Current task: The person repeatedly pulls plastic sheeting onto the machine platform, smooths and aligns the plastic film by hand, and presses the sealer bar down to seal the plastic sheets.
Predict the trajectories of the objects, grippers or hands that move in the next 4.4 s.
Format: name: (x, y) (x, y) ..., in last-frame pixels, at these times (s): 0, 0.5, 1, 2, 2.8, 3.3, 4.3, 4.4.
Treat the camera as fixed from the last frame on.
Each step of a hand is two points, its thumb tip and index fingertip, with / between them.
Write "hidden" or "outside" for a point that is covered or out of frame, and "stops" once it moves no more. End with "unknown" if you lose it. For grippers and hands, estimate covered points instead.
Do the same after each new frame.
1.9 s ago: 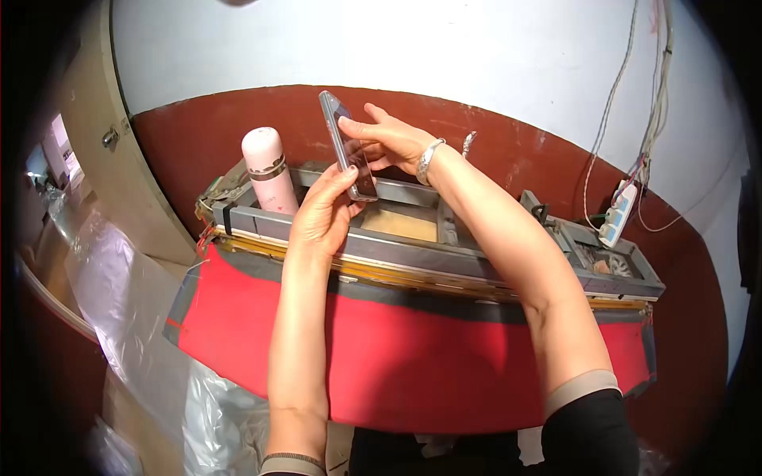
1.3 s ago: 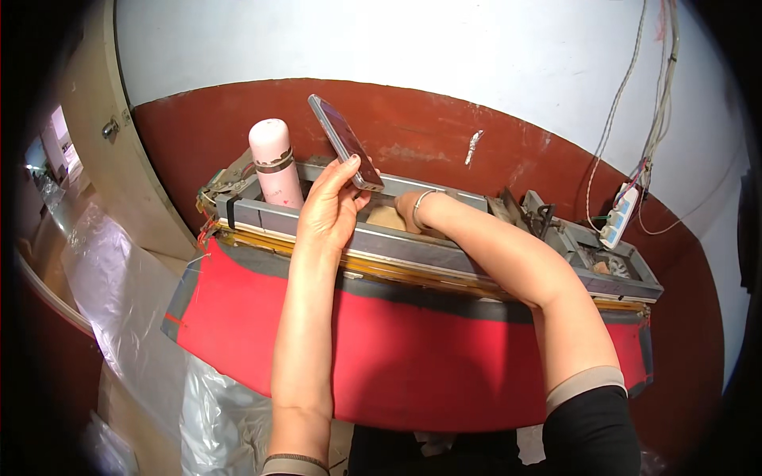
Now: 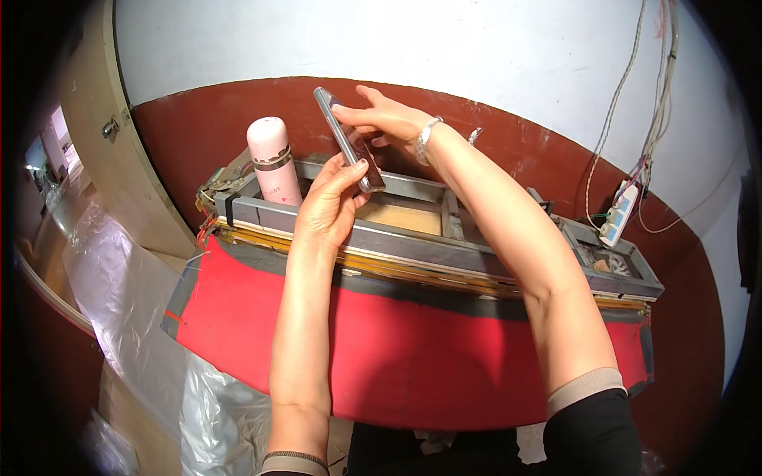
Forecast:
smartphone: (349, 139) (357, 148) (394, 213) (392, 219) (404, 220) (404, 220) hidden hidden
left hand: (361, 161)/(360, 149) (365, 165)/(353, 152) (330, 156)/(324, 149) (331, 156)/(329, 149) (330, 155)/(329, 149) (291, 284)/(293, 262) (216, 385)/(201, 373) (219, 378)/(206, 362)
right hand: (341, 111)/(366, 94) (335, 126)/(352, 97) (383, 221)/(367, 181) (377, 234)/(370, 201) (364, 217)/(363, 190) (475, 323)/(473, 310) (481, 387)/(481, 371) (468, 388)/(470, 370)

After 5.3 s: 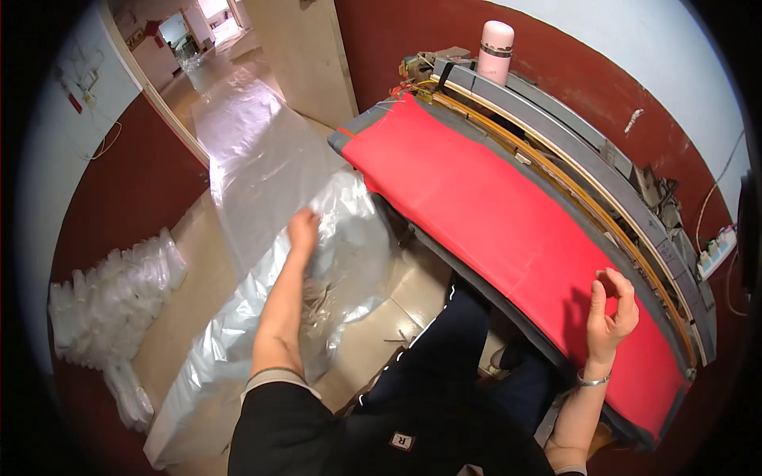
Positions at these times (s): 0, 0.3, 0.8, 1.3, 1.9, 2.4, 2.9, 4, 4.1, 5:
clear plastic sheeting: (324, 274) (307, 286) (317, 276) (277, 304) (384, 330) (457, 341) (535, 319) (581, 355) (588, 356) (578, 346)
left hand: (314, 220)/(311, 220) (234, 275)/(234, 274) (299, 232)/(300, 230) (159, 283)/(160, 279) (508, 273)/(509, 268) (488, 31)/(485, 41) (492, 208)/(487, 168) (418, 149)/(404, 131) (423, 155)/(409, 134) (423, 149)/(418, 127)
right hand: (601, 282)/(610, 270) (600, 283)/(603, 275) (583, 310)/(586, 307) (574, 309)/(576, 307) (477, 332)/(483, 292) (518, 374)/(517, 378) (689, 385)/(682, 397) (667, 405)/(660, 408) (680, 409)/(675, 411) (661, 415)/(663, 422)

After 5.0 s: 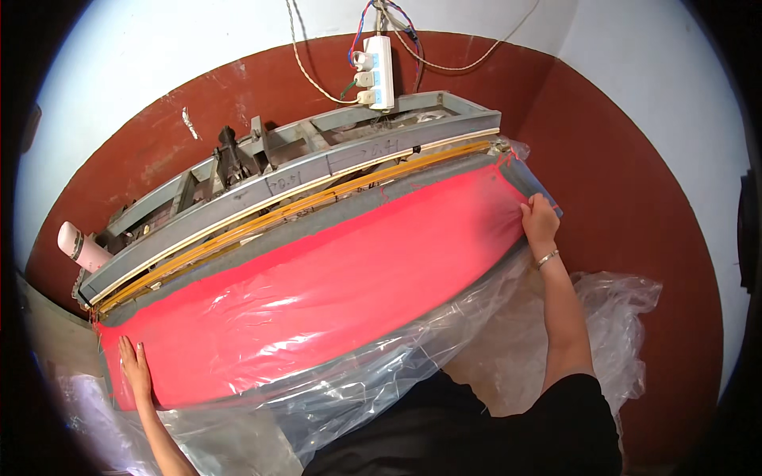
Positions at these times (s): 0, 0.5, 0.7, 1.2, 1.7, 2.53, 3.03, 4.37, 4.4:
clear plastic sheeting: (339, 327) (301, 357) (288, 377) (240, 459) (241, 458) outside (348, 353) (377, 321) (377, 320)
left hand: (138, 346)/(123, 335) (116, 352)/(106, 343) (179, 431)/(155, 422) outside unknown
right hand: (522, 204)/(533, 202) (483, 188)/(491, 175) (443, 192)/(435, 167) (321, 318)/(300, 287) (330, 300)/(308, 279) (258, 455)/(251, 453) (539, 192)/(527, 192) (479, 195)/(488, 198) (479, 195)/(488, 197)

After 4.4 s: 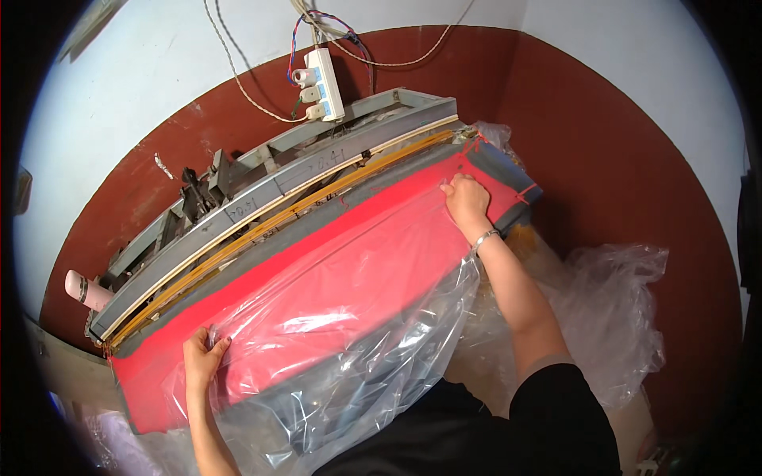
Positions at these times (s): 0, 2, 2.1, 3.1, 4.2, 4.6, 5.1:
clear plastic sheeting: (351, 327) (308, 378) (308, 378) (302, 326) (277, 349) (258, 390) (295, 384)
left hand: (225, 341)/(213, 347) (183, 387)/(172, 379) (178, 382)/(167, 374) (132, 326)/(136, 331) (137, 343)/(135, 342) (132, 369)/(129, 369) (240, 414)/(209, 387)
right hand: (446, 187)/(456, 187) (528, 158)/(529, 157) (534, 155)/(533, 156) (449, 131)/(453, 136) (495, 143)/(499, 141) (221, 300)/(207, 277) (383, 224)/(391, 226)

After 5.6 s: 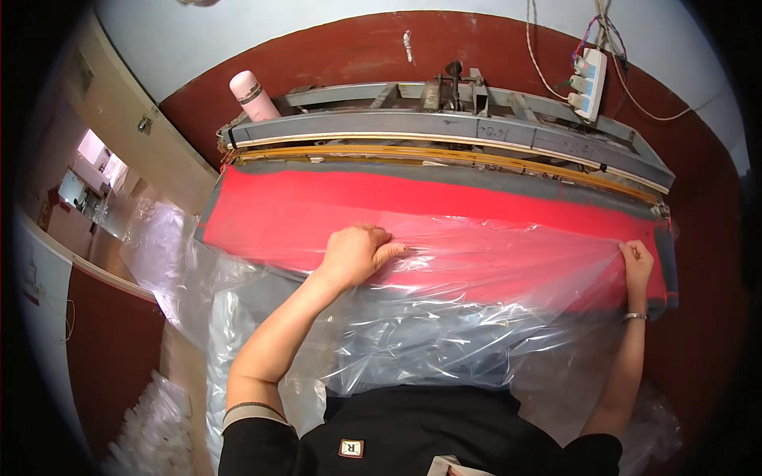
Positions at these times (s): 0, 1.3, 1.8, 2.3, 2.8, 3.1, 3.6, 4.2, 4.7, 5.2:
clear plastic sheeting: (452, 303) (456, 267) (453, 269) (473, 310) (445, 319) (426, 309) (398, 301) (481, 315) (507, 316) (438, 345)
gray metal sealer bar: (441, 125) (451, 146) (452, 129) stops
left hand: (401, 249)/(385, 236) (339, 151)/(335, 154) (338, 163)/(333, 169) (466, 219)/(459, 226) (444, 231)/(438, 222) (437, 211)/(433, 192) (241, 224)/(217, 208) (441, 192)/(443, 194) (605, 329)/(601, 328) (182, 371)/(181, 358)
right hand: (624, 244)/(626, 250) (597, 182)/(600, 191) (605, 195)/(608, 200) (620, 235)/(627, 219) (476, 233)/(473, 235) (451, 201)/(440, 199) (677, 252)/(676, 254) (678, 248)/(675, 256) (674, 246)/(672, 252) (675, 241)/(671, 246)

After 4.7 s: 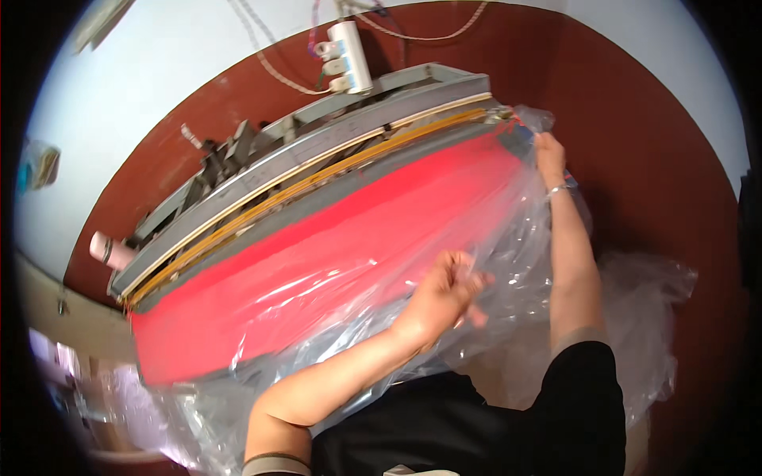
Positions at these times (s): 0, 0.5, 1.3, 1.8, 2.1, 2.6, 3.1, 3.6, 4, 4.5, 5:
clear plastic sheeting: (387, 315) (313, 383) (316, 340) (322, 333) (320, 313) (318, 286) (301, 300) (256, 341) (324, 345) (325, 332) (324, 310)
gray metal sealer bar: (256, 178) (256, 178) (256, 178) (256, 178) (256, 178) (256, 178) (262, 206) (238, 190) stops
left hand: (472, 280)/(473, 278) outside/(162, 472) (195, 347)/(181, 333) (192, 311)/(189, 309) (151, 306)/(156, 306) (152, 285)/(155, 290) (151, 288)/(150, 288) (143, 341)/(136, 341) (245, 363)/(217, 329) (220, 315)/(210, 302) (173, 283)/(177, 285)
right hand: (538, 136)/(541, 142) (539, 130)/(539, 136) (550, 135)/(553, 145) (592, 129)/(587, 127) (538, 117)/(540, 119) (480, 111)/(484, 115) (499, 111)/(501, 110) (312, 234)/(316, 230) (506, 177)/(514, 181) (540, 175)/(541, 179) (487, 131)/(490, 138)

